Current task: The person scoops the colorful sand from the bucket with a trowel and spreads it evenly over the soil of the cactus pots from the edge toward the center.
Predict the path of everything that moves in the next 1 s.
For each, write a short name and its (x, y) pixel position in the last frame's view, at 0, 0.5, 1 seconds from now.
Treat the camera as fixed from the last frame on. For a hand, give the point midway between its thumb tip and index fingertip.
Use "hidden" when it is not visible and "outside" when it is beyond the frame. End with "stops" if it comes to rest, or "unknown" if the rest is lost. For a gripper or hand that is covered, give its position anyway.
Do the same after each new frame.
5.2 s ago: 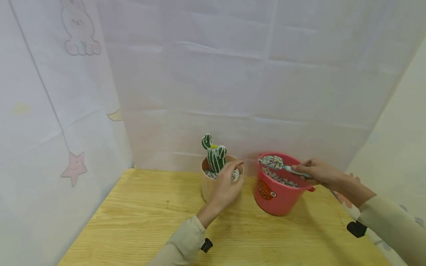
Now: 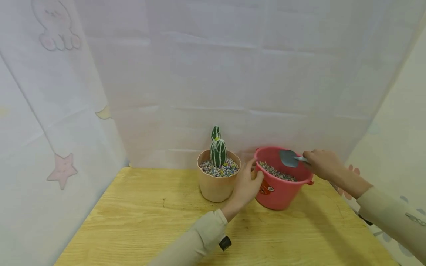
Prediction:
small blue trowel: (293, 158) (289, 163) (285, 166)
right hand: (299, 166) (294, 166) (290, 166)

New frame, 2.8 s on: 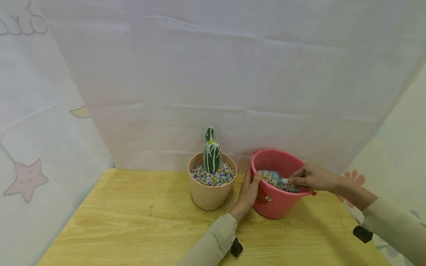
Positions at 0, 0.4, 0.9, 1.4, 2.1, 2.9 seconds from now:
small blue trowel: (280, 179) (284, 174) (283, 171) (284, 169) (282, 173) (263, 172)
left hand: (252, 166) (251, 164) (251, 166) (250, 174) (248, 183) (219, 177)
right hand: (284, 185) (291, 182) (294, 181) (299, 182) (295, 183) (277, 183)

